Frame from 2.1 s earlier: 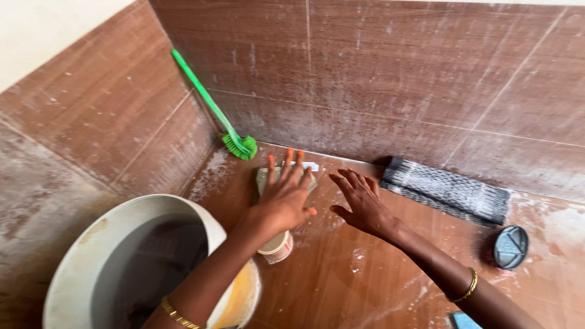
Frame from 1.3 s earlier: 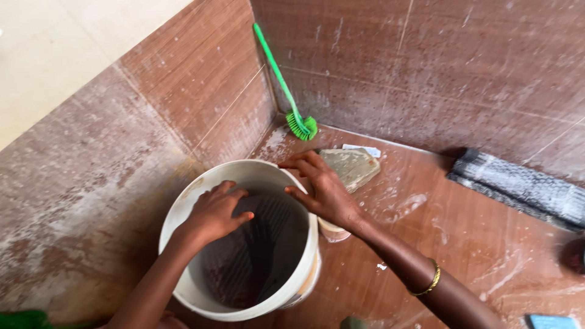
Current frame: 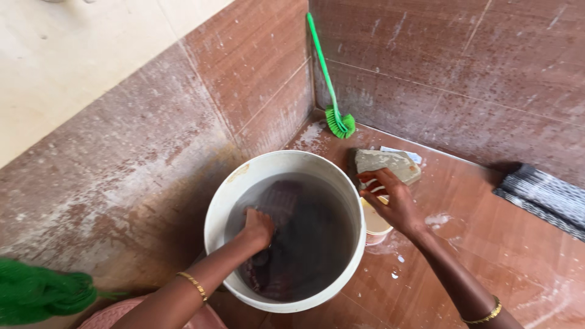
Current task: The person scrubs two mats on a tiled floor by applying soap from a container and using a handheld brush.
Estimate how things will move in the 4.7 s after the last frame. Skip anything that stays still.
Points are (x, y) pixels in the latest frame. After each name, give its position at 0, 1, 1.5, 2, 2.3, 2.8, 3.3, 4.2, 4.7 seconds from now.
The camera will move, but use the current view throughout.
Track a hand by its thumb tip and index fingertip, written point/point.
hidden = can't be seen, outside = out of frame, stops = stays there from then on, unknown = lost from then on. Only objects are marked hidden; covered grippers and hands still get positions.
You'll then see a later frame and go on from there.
maroon woven mat: (277, 233) (292, 170) (433, 174) outside outside (549, 311) (475, 255) (468, 256) (479, 251)
left hand: (264, 234)/(262, 227) (274, 99)/(269, 91) unknown
right hand: (362, 194)/(361, 177) (404, 189)/(404, 171) (495, 201)/(497, 183) (522, 242)/(533, 231) (552, 259)/(546, 252) outside (566, 273)/(579, 269) (530, 288)/(541, 294) (545, 296)/(554, 301)

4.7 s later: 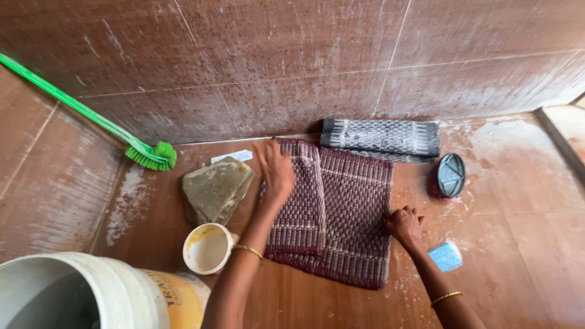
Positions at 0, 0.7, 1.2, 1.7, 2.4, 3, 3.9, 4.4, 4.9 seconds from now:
maroon woven mat: (329, 210) (331, 212) (331, 212) (360, 219) (362, 223) (363, 229) (347, 225) stops
blue soap bar: (444, 258) (444, 258) (444, 258) (444, 258) (444, 258) (444, 258) (444, 258) (443, 257) (422, 215)
left hand: (287, 160)/(281, 150) (322, 217)/(315, 214) (258, 198)/(246, 184) (259, 268)/(258, 257) (271, 241)/(277, 212) (284, 226)/(288, 210) (302, 236)/(314, 222) (303, 239)/(312, 224) (287, 259)/(286, 228)
right hand: (384, 220)/(392, 218) (385, 220)/(403, 213) (391, 220)/(402, 221) (444, 181)/(443, 177) (443, 199)/(450, 190) (465, 227)/(475, 221) (434, 227)/(448, 218) (432, 241)/(452, 225) (418, 220)/(429, 204)

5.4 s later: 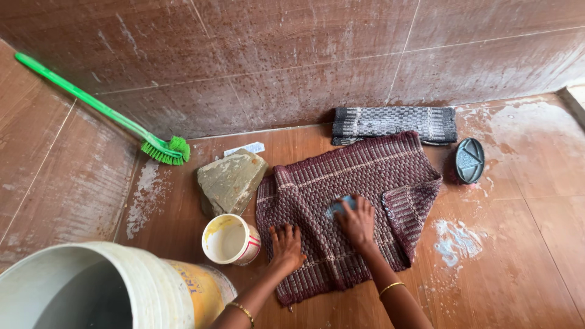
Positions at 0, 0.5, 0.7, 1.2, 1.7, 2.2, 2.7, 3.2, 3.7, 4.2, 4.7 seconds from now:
blue soap bar: (344, 205) (431, 192) (413, 186) (321, 199) (400, 170) (313, 169) (396, 153) (332, 211) (402, 232) (478, 292) (478, 292)
left hand: (304, 257)/(295, 225) (305, 266)/(294, 229) (305, 276)/(293, 232) (284, 225)/(289, 201) (299, 232)/(293, 200) (286, 239)/(291, 204) (294, 239)/(292, 205) (286, 230)/(294, 204) (302, 222)/(300, 196) (314, 221)/(314, 193) (350, 222)/(342, 195)
right hand: (336, 213)/(338, 202) (415, 191)/(426, 186) (405, 184)/(417, 182) (319, 209)/(318, 198) (390, 171)/(404, 166) (319, 179)/(310, 172) (390, 160)/(396, 149) (333, 228)/(326, 207) (388, 239)/(392, 217) (462, 176)/(475, 161) (451, 164)/(479, 146)

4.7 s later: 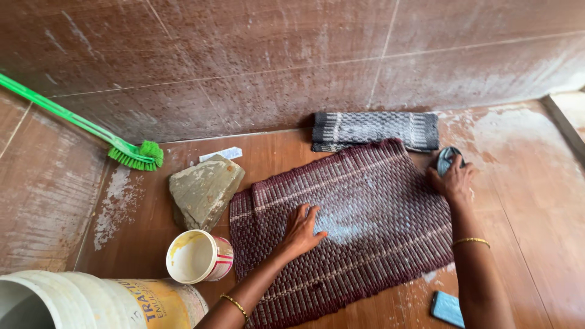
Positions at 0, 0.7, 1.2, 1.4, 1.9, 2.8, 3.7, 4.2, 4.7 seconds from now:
dark oval scrub brush: (448, 164) (271, 238) (369, 193) (284, 233) (394, 196) (385, 204) (377, 220) (304, 236) (316, 204)
left hand: (325, 237)/(317, 208) (272, 277)/(256, 227) (275, 278)/(259, 228) (274, 276)/(259, 227) (270, 276)/(257, 230) (272, 271)/(260, 232) (266, 267)/(252, 233) (264, 258)/(254, 227) (263, 261)/(251, 224)
right hand: (428, 174)/(456, 155) (273, 257)/(270, 224) (362, 197)/(380, 178) (286, 247)/(290, 221) (384, 208)/(400, 187) (372, 211)/(397, 194) (371, 227)/(388, 209) (309, 250)/(307, 225) (318, 212)/(332, 189)

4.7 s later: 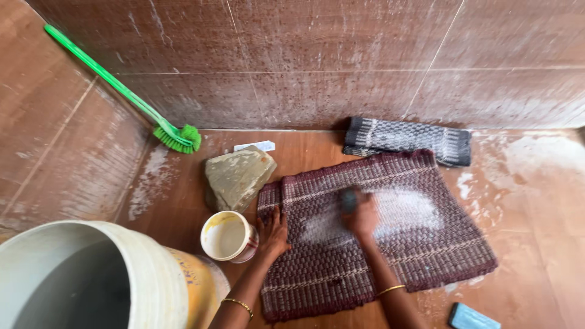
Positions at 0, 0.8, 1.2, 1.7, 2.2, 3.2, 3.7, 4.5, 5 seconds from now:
dark oval scrub brush: (348, 201) (371, 196) (371, 196) (371, 196) (371, 196) (370, 186) (290, 220) (328, 203) (385, 184)
small white and pink plastic tub: (229, 237) (229, 237) (211, 242) (218, 227) (300, 247) (212, 228) (212, 241) stops
left hand: (291, 248)/(282, 212) (255, 216)/(242, 208) (234, 242)/(225, 230) (240, 217)/(234, 193) (305, 218)/(324, 213) (235, 219)/(235, 216) (262, 227)/(260, 213) (272, 258)/(264, 209) (274, 259)/(260, 213)
right hand: (347, 211)/(363, 190) (332, 192)/(341, 176) (335, 188)/(314, 191) (336, 196)/(316, 200) (321, 204)/(311, 208) (351, 199)/(365, 170) (289, 244)/(294, 209) (324, 216)/(340, 197) (377, 196)/(389, 172)

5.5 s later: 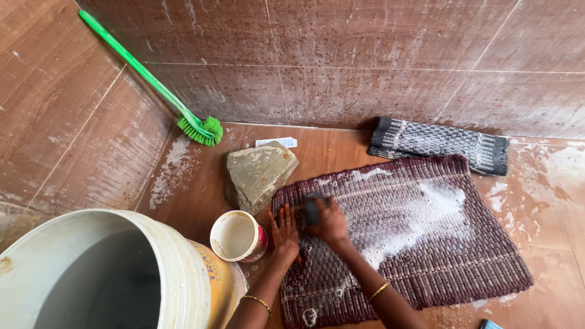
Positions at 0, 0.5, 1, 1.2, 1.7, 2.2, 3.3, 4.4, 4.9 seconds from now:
dark oval scrub brush: (314, 209) (426, 178) (319, 190) (395, 174) (294, 204) (415, 175) (355, 185) (323, 214) (407, 192)
right hand: (313, 230)/(316, 198) (411, 188)/(432, 174) (318, 207)/(322, 183) (387, 189)/(401, 165) (295, 225)/(296, 191) (402, 187)/(422, 169) (349, 196)/(363, 174) (321, 236)/(322, 204) (394, 202)/(419, 186)

